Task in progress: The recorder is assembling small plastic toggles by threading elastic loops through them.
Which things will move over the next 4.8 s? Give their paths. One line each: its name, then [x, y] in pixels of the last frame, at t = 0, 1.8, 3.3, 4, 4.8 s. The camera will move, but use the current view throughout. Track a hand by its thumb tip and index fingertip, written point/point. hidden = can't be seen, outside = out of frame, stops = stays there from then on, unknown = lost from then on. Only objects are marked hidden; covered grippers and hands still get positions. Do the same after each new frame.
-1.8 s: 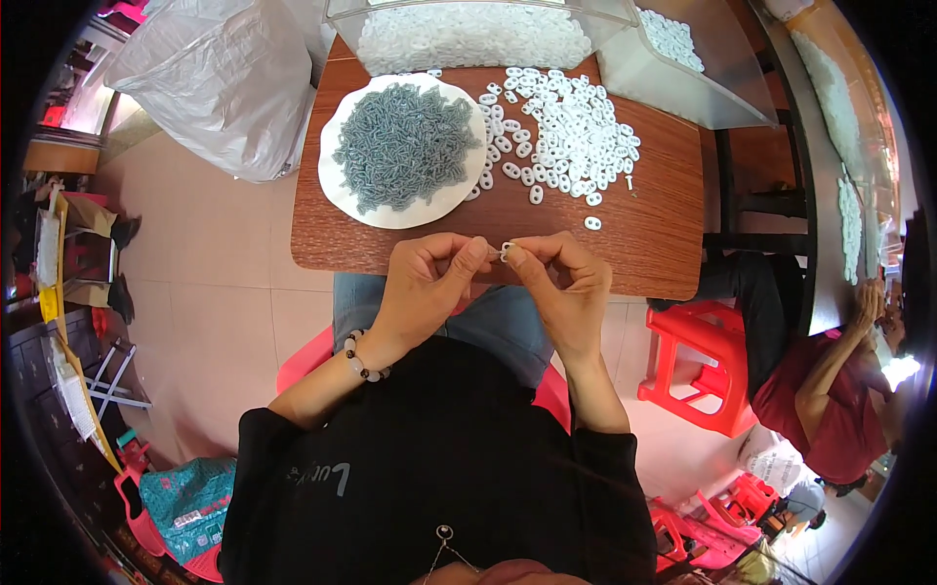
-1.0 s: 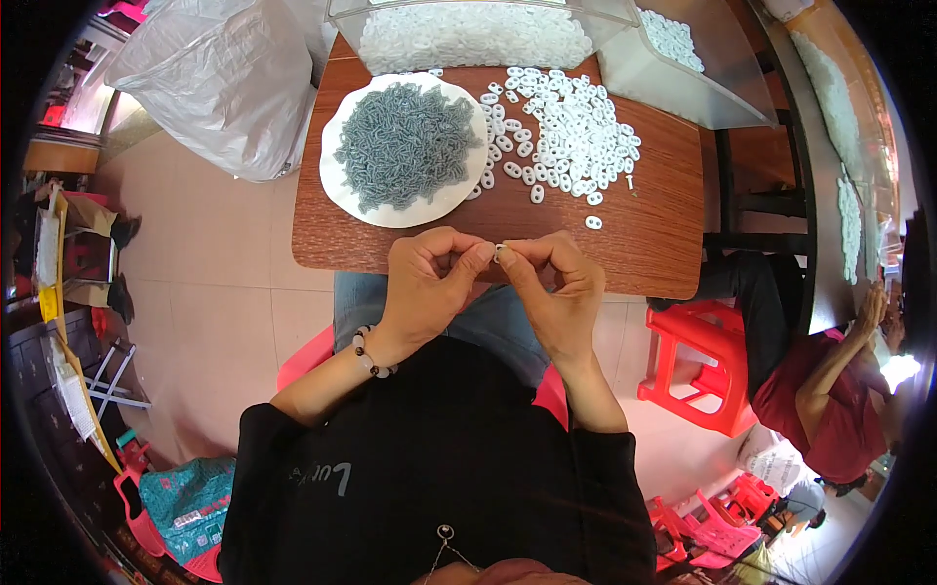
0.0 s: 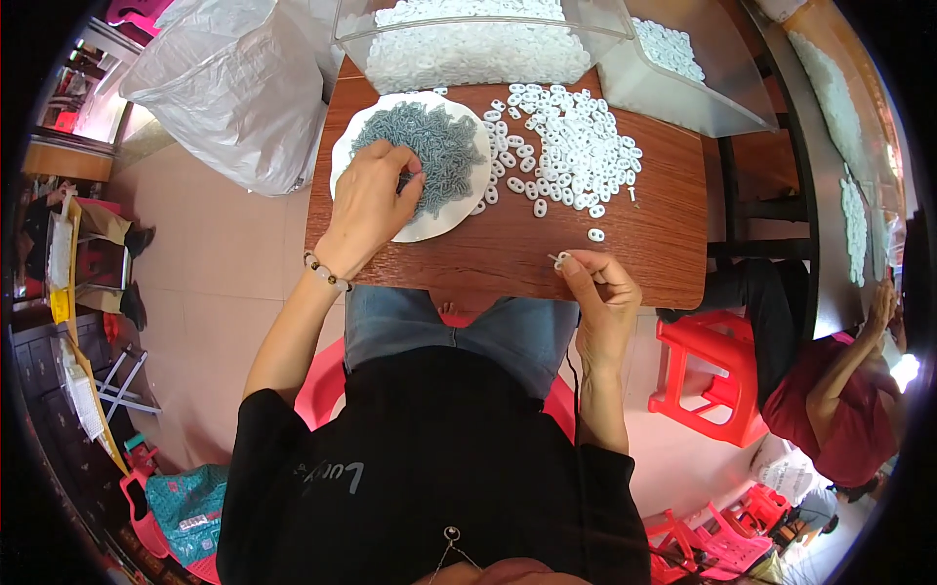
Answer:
white two-hole toggle plunger: [562, 260] [522, 277] [546, 278] [545, 284] [538, 284]
small grey metal spring: [552, 256] [512, 276] [536, 275] [535, 280] [529, 282]
white oval toggle housing: hidden [491, 256] [537, 298] [518, 273] [520, 279]
left hand: [418, 179]/[411, 173] [493, 248]/[497, 242] [535, 293]/[537, 284] [504, 267]/[517, 270] unknown
right hand: [568, 265]/[568, 255] [535, 285]/[533, 279] [560, 283]/[546, 267] [552, 286]/[551, 277] [546, 286]/[547, 282]

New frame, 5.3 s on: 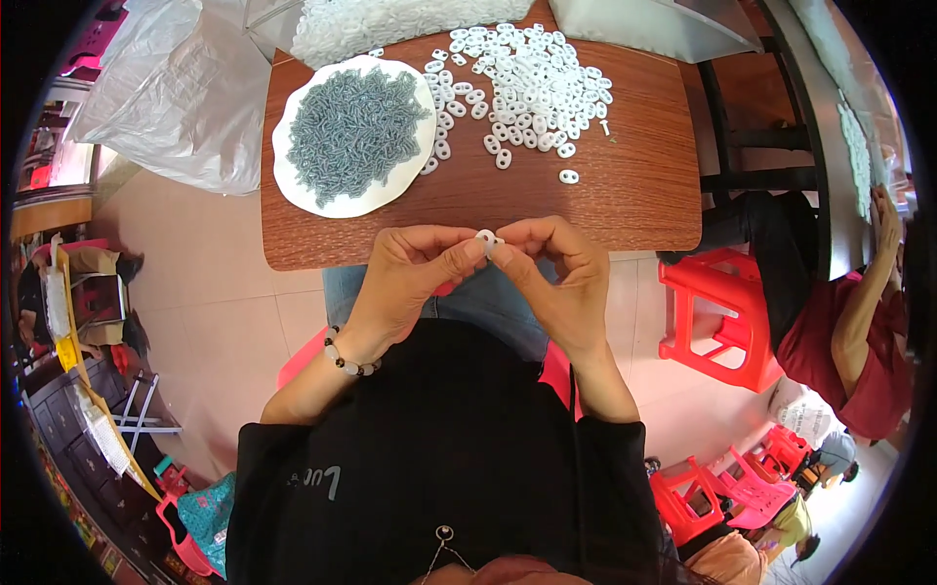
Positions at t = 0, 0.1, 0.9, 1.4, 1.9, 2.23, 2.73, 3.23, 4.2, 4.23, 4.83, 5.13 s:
white two-hole toggle plunger: [498, 246] [496, 254] [505, 283] [500, 290] [500, 293] [496, 295] [502, 248] [562, 25] hidden hidden hidden hidden
white oval toggle housing: [485, 241] [486, 250] [495, 275] [494, 285] [496, 291] [491, 293] [499, 246] [558, 24] hidden hidden hidden hidden
white oval toggle housing: hidden hidden hidden hidden hidden hidden hidden hidden hidden hidden [497, 127] [477, 209]
left hand: [471, 247]/[481, 241] [472, 251]/[482, 245] [481, 279]/[496, 279] [483, 286]/[494, 297] [477, 294]/[490, 304] [477, 291]/[489, 300] [481, 245]/[502, 260] [550, 25]/[534, 61] [478, 199]/[479, 215] [460, 216]/[466, 232] [427, 237]/[444, 240] [458, 215]/[481, 227]
right hand: [499, 253]/[503, 241] [498, 260]/[502, 237] [507, 292]/[463, 259] [503, 302]/[465, 268] [493, 314]/[462, 272] [487, 313]/[463, 277] [523, 265]/[473, 222] [609, 219]/[570, 217] [554, 129]/[549, 119] [548, 123]/[543, 112] [509, 135]/[513, 122] [484, 209]/[482, 195]

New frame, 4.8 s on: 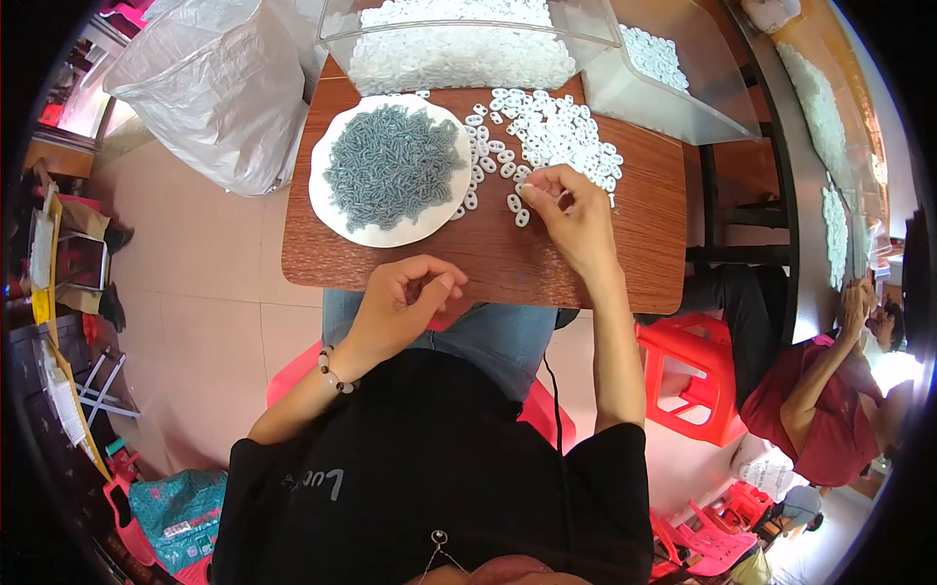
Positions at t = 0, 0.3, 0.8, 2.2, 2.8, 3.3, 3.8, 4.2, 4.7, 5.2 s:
white oval toggle housing: [521, 187] [500, 261] [499, 267] [494, 265] [495, 243] stops
left hand: [449, 277]/[462, 283] [485, 264]/[499, 277] [480, 273]/[495, 267] [376, 211]/[367, 195] [389, 168]/[382, 168] [421, 184]/[433, 197] [435, 233]/[451, 244] [441, 243]/[453, 253] [416, 243]/[423, 249] [413, 246]/[419, 253]
right hand: [531, 196]/[536, 185] [505, 261]/[507, 250] [504, 279]/[504, 256] [501, 263]/[502, 254] [505, 250]/[512, 234] [465, 219]/[469, 199] [470, 245]/[468, 237] [479, 246]/[476, 232] [520, 124]/[501, 96] [548, 153]/[538, 135]

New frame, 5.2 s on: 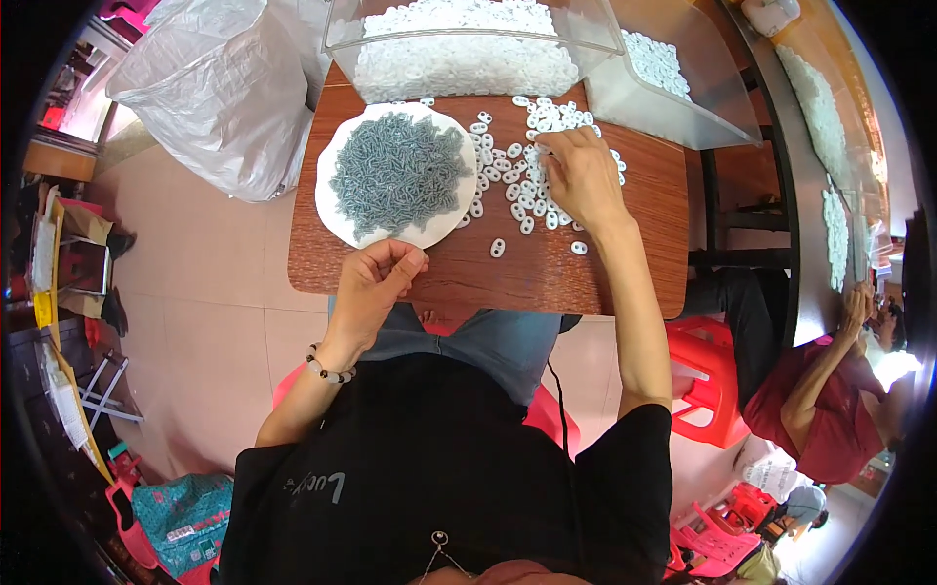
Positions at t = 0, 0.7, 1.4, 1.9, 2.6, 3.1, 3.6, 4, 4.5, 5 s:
white two-hole toggle plunger: hidden hidden [530, 214] [490, 260] [495, 284] [505, 285] [499, 286] stops
left hand: [419, 255]/[425, 261] [426, 266]/[432, 275] [454, 265]/[460, 273] [477, 262]/[483, 264] [474, 270]/[482, 274] [476, 276]/[481, 279] [481, 284]/[484, 287] stops
right hand: [552, 160]/[542, 143] [527, 162]/[521, 152] [533, 217]/[526, 207] [500, 269]/[501, 258] [502, 290]/[503, 284] [509, 291]/[510, 292] stops

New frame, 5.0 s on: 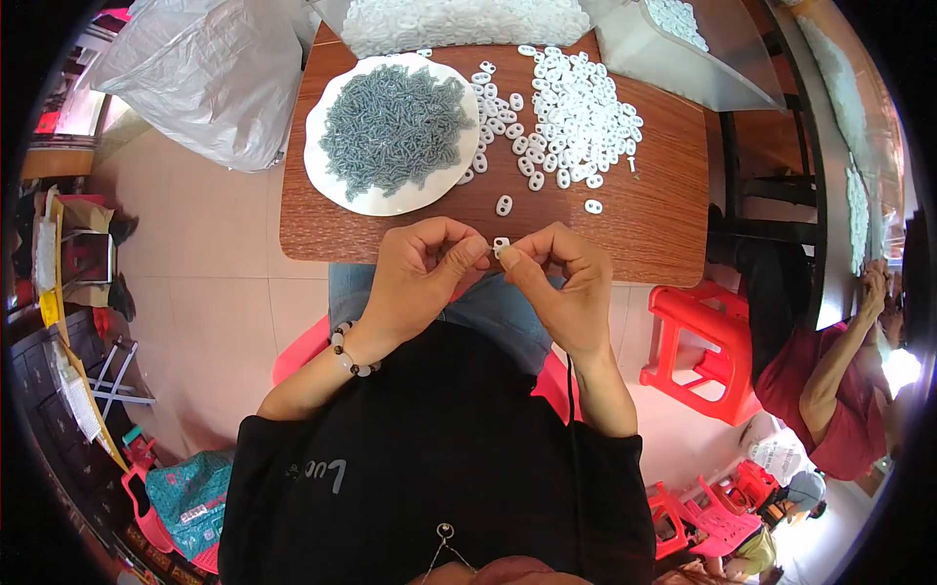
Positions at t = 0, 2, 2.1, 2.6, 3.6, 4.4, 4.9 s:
white oval toggle housing: [504, 205] [504, 205] [505, 204] [504, 222] [502, 253] [524, 247] [512, 256]
small grey metal spring: [492, 249] [549, 245] [546, 252] [546, 244] [525, 243] [524, 225] [523, 225]
white two-hole toggle plunger: [501, 246] [562, 250] [559, 256] [559, 247] [536, 246] [536, 230] [534, 229]
left hand: [481, 243]/[484, 248] [509, 231]/[500, 211] [513, 214]/[502, 192] [495, 220]/[506, 213] [481, 240]/[498, 242] [524, 257]/[523, 238] [504, 255]/[512, 239]
right hand: [509, 253]/[515, 261] [564, 257]/[564, 263] [562, 260]/[562, 266] [563, 252]/[560, 257] [542, 253]/[539, 258] [543, 236]/[537, 244] [544, 236]/[534, 245]

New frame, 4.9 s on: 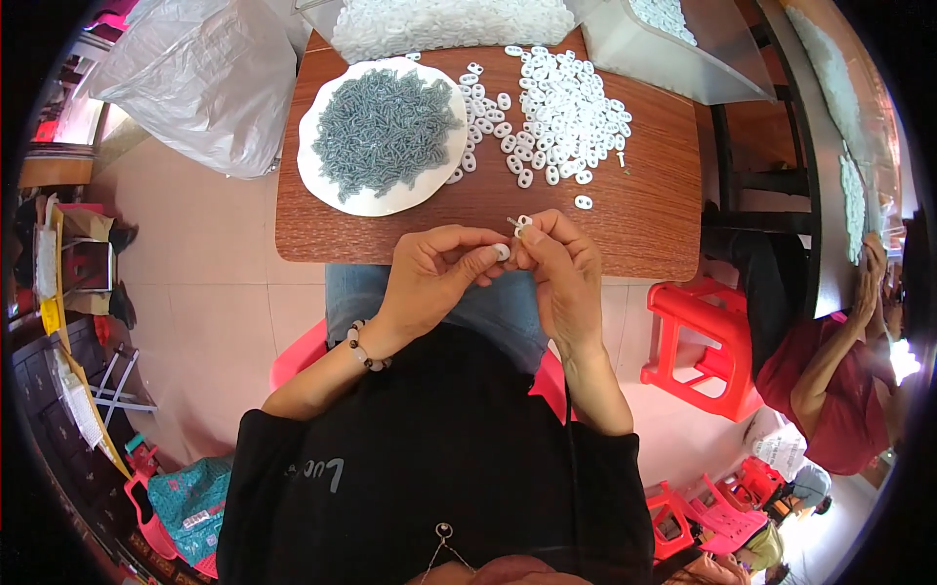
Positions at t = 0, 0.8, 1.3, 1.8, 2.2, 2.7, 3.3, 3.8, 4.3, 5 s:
white oval toggle housing: [501, 252] [485, 236] [484, 237] [485, 244] [490, 251] [497, 274] [499, 287] [497, 295] [500, 295] [506, 294]
small grey metal spring: [511, 221] [500, 236] [494, 245] [494, 251] hidden hidden hidden hidden hidden hidden
white two-hole toggle plunger: [523, 225] [513, 239] [507, 246] [504, 252] [501, 256] [501, 285] [499, 297] [500, 304] [504, 301] [511, 302]
left hand: [494, 252]/[502, 236] [467, 232]/[484, 234] [468, 239]/[481, 235] [472, 246]/[481, 239] [481, 255]/[489, 244] [483, 271]/[492, 265] [484, 281]/[495, 290] [486, 292]/[498, 298] [486, 289]/[496, 299] [497, 288]/[501, 310]

